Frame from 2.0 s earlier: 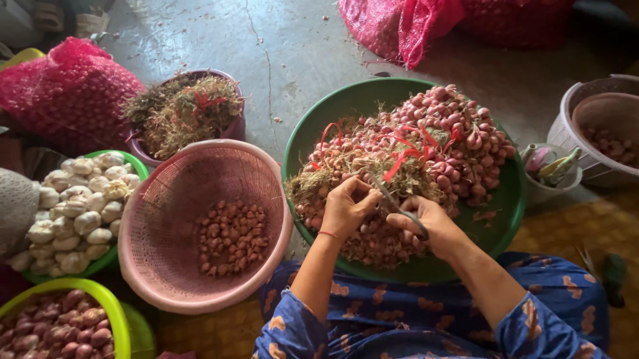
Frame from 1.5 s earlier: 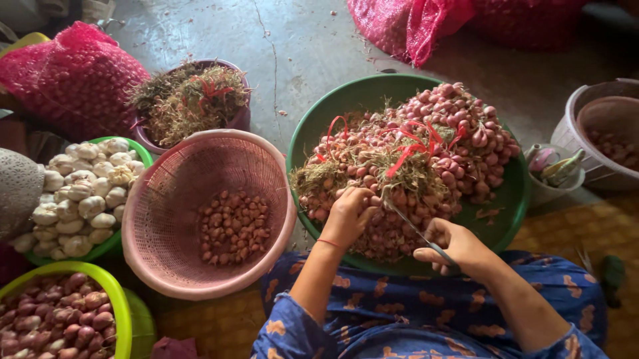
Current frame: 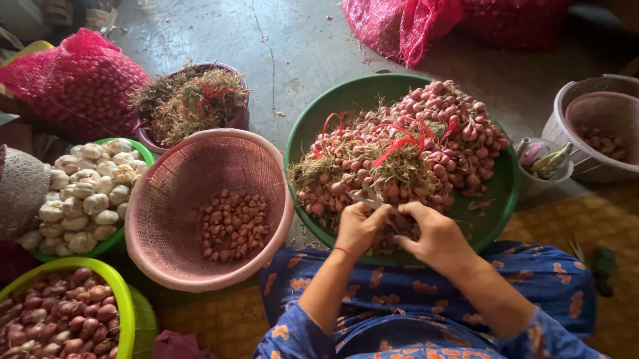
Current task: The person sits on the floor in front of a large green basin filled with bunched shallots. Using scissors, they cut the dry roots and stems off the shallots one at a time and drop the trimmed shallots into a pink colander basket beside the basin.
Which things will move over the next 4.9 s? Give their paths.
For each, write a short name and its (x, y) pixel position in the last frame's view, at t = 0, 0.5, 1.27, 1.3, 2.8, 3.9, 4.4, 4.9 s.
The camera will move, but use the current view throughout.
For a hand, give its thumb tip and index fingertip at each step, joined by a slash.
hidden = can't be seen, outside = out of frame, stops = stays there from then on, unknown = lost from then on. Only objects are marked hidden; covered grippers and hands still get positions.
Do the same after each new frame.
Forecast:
dark-handled metal scissors: (387, 209) (396, 220) (434, 218) (434, 218) (411, 211) (403, 209) (365, 202) (392, 217)
left hand: (388, 207)/(390, 210) (386, 221)/(391, 225) (396, 191)/(381, 184) (394, 191)/(380, 185) (380, 199)/(366, 193) (380, 203)/(377, 195) (285, 197)/(259, 177) (354, 187)/(345, 184)
right hand: (400, 233)/(405, 213) (425, 214)/(418, 209) (435, 237)/(439, 224) (435, 237)/(439, 225) (404, 226)/(411, 217) (394, 220)/(403, 211) (351, 209)/(357, 195) (385, 228)/(394, 222)

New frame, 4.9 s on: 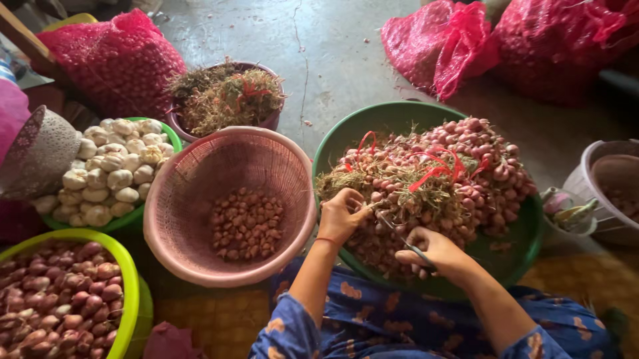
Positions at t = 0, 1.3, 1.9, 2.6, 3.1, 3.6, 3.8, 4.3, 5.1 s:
dark-handled metal scissors: (405, 244) (426, 238) (418, 232) (439, 237) (419, 232) (416, 229) (413, 229) (434, 245) (427, 238)
left hand: (372, 208)/(363, 203) (400, 203)/(391, 196) (398, 216)/(390, 210) (394, 198)/(387, 191) (394, 205)/(383, 201) (395, 209)/(385, 202) (393, 208)/(383, 201) (391, 206)/(383, 198) (297, 200)/(280, 180)
right hand: (398, 255)/(407, 250) (418, 246)/(424, 247) (409, 240)/(414, 237) (425, 242)/(431, 240) (409, 238)/(413, 241) (407, 234)/(414, 234) (404, 234)/(412, 234) (422, 254)/(428, 249) (416, 248)/(422, 240)

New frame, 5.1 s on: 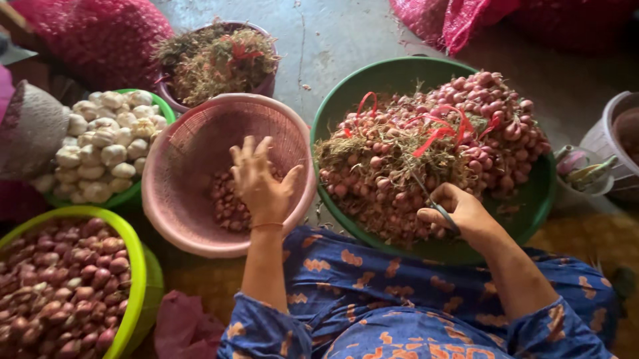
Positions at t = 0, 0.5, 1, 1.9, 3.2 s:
dark-handled metal scissors: (432, 203) (427, 218) (421, 209) (439, 217) (431, 225)
left hand: (296, 169)/(278, 150) (385, 186)/(377, 176) (384, 187)/(379, 185) (394, 184)/(390, 173) (402, 202)/(395, 198)
right hand: (420, 213)/(427, 205) (421, 232)/(426, 224) (407, 214)/(415, 208) (434, 232)/(438, 225) (424, 237)/(428, 227)

